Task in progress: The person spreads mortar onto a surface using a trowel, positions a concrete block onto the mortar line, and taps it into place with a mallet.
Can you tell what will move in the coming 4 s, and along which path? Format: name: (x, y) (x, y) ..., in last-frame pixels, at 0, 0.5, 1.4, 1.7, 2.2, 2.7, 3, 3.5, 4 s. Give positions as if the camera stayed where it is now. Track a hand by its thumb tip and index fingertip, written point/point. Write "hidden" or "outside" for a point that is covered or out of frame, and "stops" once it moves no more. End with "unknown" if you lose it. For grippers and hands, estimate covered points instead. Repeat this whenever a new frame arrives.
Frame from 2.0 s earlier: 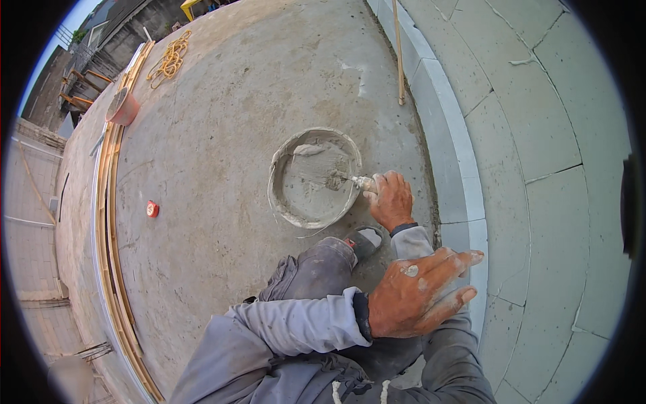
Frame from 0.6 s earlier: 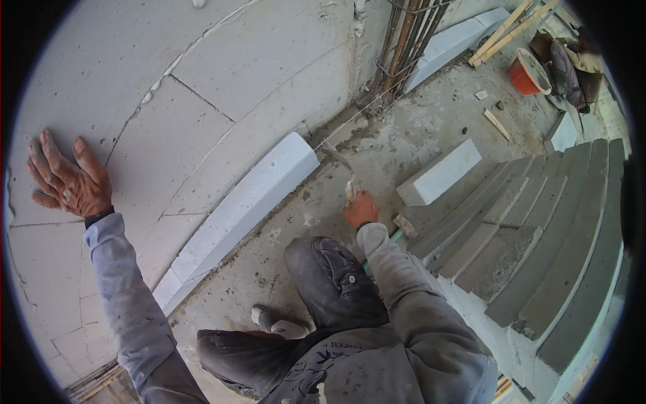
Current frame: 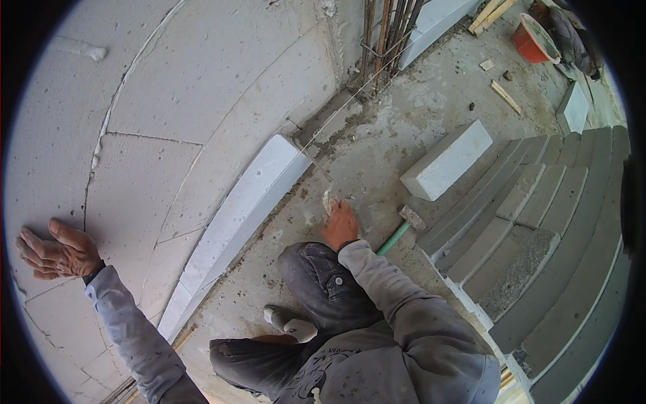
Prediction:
mortar trowel with wooden handle: (324, 175) (334, 161) (334, 149) (342, 171) (340, 159) (343, 152) (342, 153) (341, 152) (347, 154)
left hand: (63, 216)/(30, 220) (63, 216)/(30, 217) (61, 215)/(28, 218) (60, 218)/(27, 221) (62, 216)/(29, 221) (65, 209)/(29, 211) (61, 215)/(26, 224) (63, 208)/(22, 242) unknown
right hand: (330, 219)/(338, 199) (344, 199)/(350, 183) (359, 187)/(359, 168) (368, 211)/(369, 189) (363, 198)/(364, 180) (361, 193)/(368, 176) (359, 187)/(362, 172) (356, 188)/(361, 173) (356, 175)/(362, 174)

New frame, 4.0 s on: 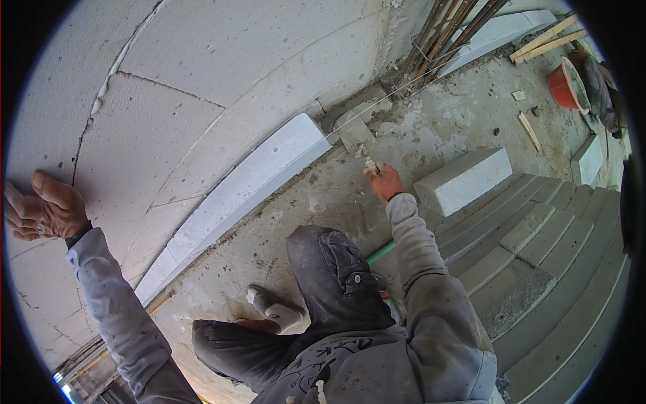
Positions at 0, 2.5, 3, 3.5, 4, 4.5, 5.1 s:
mortar trowel with wooden handle: (361, 146) (389, 126) (389, 148) (382, 165) (336, 195) (215, 336) (218, 342)
right hand: (367, 170)/(372, 170) (389, 140)/(387, 147) (384, 168)/(384, 174) (382, 190)/(381, 195) (346, 260)/(353, 247) (222, 339)/(209, 338) (200, 333)/(190, 328)

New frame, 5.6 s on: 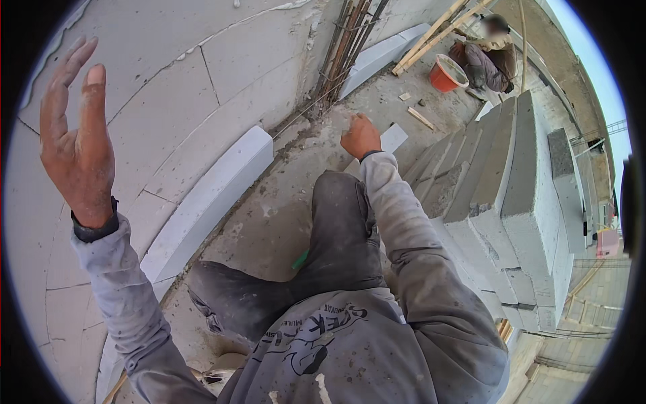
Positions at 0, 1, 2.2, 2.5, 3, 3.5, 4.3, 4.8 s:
short pale concrete block: (389, 141) (338, 103) (295, 101) (298, 109) (292, 115) (292, 116) (295, 114) (291, 119)
left hand: (92, 73)/(91, 45) (163, 12)/outside (150, 14)/outside unknown
right hand: (349, 132)/(348, 119) (370, 97)/(342, 76) (306, 98)/(278, 89) (304, 109)/(278, 100) (300, 114)/(274, 108) (297, 114)/(272, 109) (332, 120)/(333, 119) (313, 120)/(308, 129)

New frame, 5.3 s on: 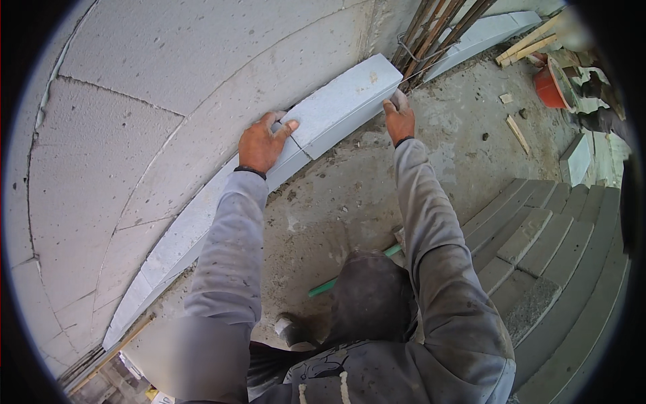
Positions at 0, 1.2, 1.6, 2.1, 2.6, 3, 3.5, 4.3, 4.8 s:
right hand: (388, 100)/(393, 89) (376, 108)/(376, 109) (348, 128)/(332, 138) (345, 131)/(325, 138) unknown

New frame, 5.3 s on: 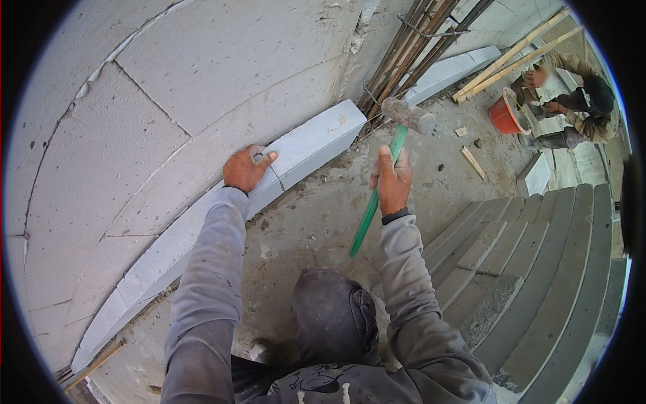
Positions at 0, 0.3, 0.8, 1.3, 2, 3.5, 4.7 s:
mallet with green handle: (396, 148) (366, 136) (351, 125) (331, 132) (336, 151) (332, 149) (335, 156)
right hand: (387, 149)/(382, 160) (358, 136)/(352, 151) (350, 129)/(349, 145) (345, 131)/(342, 149) (332, 144)/(332, 159) (329, 149)/(332, 161) (322, 156)/(326, 172)

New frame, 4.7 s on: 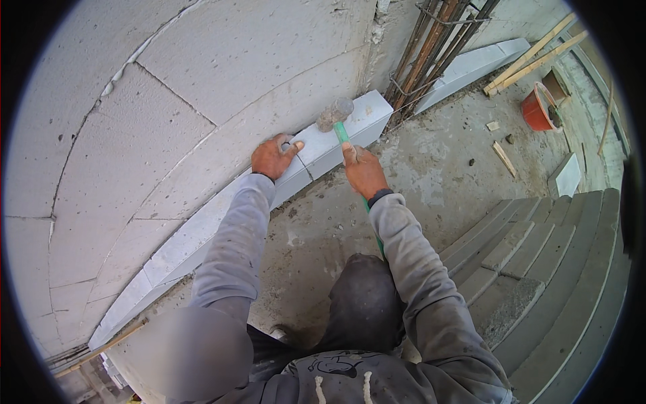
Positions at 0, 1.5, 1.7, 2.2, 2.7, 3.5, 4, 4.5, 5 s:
mallet with green handle: (344, 141) (353, 125) (350, 138) (410, 178) (385, 218) (395, 219) (407, 142) (367, 121) (370, 109)
right hand: (346, 143)/(350, 160) (354, 130)/(355, 146) (353, 139)/(356, 154) (399, 177)/(397, 190) (382, 211)/(382, 224) (391, 209)/(388, 212) (398, 138)/(401, 146) (361, 113)/(374, 116) (357, 109)/(370, 112)

